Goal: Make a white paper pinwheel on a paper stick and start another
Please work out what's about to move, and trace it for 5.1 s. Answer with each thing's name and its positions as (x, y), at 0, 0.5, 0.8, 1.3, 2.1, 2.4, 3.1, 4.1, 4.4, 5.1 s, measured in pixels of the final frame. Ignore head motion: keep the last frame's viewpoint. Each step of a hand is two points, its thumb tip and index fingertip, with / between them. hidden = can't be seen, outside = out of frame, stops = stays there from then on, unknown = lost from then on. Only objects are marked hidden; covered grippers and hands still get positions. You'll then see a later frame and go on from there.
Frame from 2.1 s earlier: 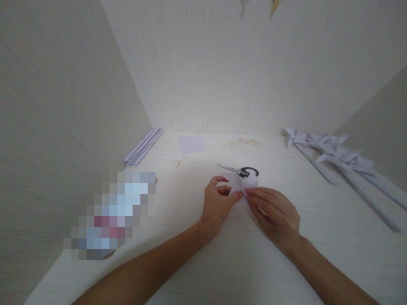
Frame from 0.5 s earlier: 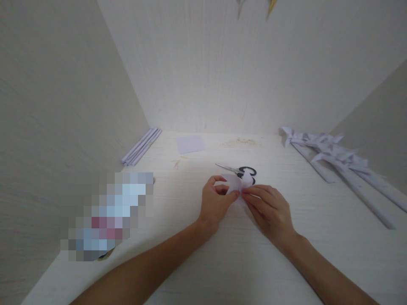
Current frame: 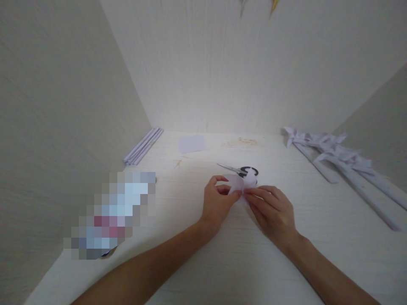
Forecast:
white paper pinwheel head: (243, 184) (242, 184) (241, 184) (241, 184) (248, 190) (248, 198) (250, 187) stops
left hand: (243, 191)/(228, 181) (242, 190)/(228, 180) (243, 190)/(227, 178) (241, 189)/(226, 178) (243, 195)/(232, 180) (244, 201)/(236, 181) (249, 192)/(234, 177) stops
right hand: (250, 199)/(242, 197) (249, 198)/(242, 196) (249, 199)/(242, 196) (251, 201)/(240, 194) (246, 196)/(255, 170) (246, 199)/(252, 173) (256, 188)/(266, 170) (255, 190)/(270, 171) (252, 192)/(269, 172) (252, 192)/(268, 173)

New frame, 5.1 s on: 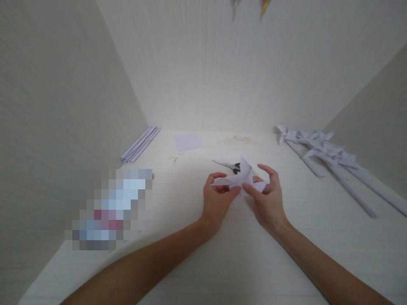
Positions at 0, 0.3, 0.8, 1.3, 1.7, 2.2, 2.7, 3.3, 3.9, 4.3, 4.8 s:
white paper pinwheel head: (242, 179) (243, 181) (248, 194) (247, 213) (233, 212) (225, 219) (225, 221) (228, 219) (232, 185) (227, 172) (225, 171)
small wooden toothpick: hidden hidden hidden hidden hidden (180, 155) (181, 156) (197, 156) (255, 171) (267, 168) (234, 178)
left hand: (242, 186)/(226, 176) (242, 187)/(226, 177) (244, 198)/(236, 182) (241, 214)/(246, 195) (223, 215)/(235, 197) (212, 216)/(230, 200) (212, 218)/(236, 197) (215, 220)/(237, 201) (228, 186)/(232, 177) (227, 176)/(219, 169) (227, 176)/(219, 171)
right hand: (244, 184)/(259, 166) (244, 187)/(260, 163) (272, 173)/(264, 170) (243, 178)/(247, 176) (204, 161)/(205, 161) (182, 153)/(181, 154) (182, 153)/(180, 155) (196, 153)/(193, 152) (253, 170)/(256, 170) (261, 167)/(262, 166) (238, 182)/(234, 182)

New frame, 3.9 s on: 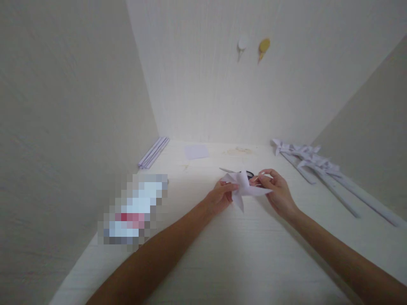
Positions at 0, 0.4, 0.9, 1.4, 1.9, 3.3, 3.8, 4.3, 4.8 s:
white paper pinwheel head: (242, 186) (236, 177) (233, 176) (236, 177) (236, 179) (239, 180) stops
small wooden toothpick: (260, 175) (270, 173) (242, 182) (243, 182) (243, 183) (243, 185) (242, 186) stops
left hand: (240, 187)/(242, 181) (236, 180)/(229, 175) stops
right hand: (258, 175)/(261, 175) (265, 172)/(266, 172) (246, 185)/(242, 185) (245, 183)/(242, 184) (245, 184)/(244, 188) (246, 185)/(247, 193) (245, 186)/(246, 194) stops

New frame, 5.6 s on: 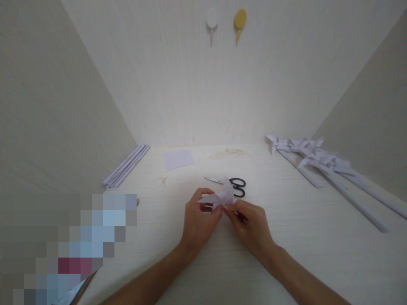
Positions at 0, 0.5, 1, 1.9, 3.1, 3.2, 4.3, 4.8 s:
right hand: (228, 207)/(228, 218) (227, 209)/(221, 216) (228, 207)/(222, 214) (227, 210)/(224, 216) (230, 204)/(229, 211) stops

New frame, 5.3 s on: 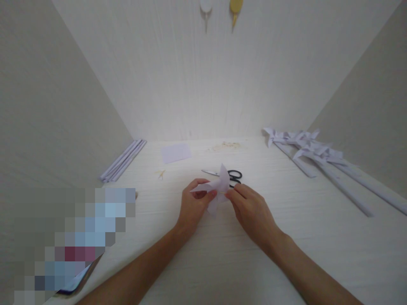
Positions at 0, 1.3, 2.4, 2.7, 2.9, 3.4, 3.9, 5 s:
left hand: (219, 191)/(211, 184) (218, 194)/(210, 184) (218, 196)/(210, 183) (216, 196)/(211, 184) stops
right hand: (232, 195)/(227, 201) (229, 196)/(228, 204) (228, 197)/(226, 205) (227, 196)/(226, 207) (226, 197)/(226, 208) (223, 198)/(226, 206) (223, 199)/(225, 208) (224, 201)/(224, 207)

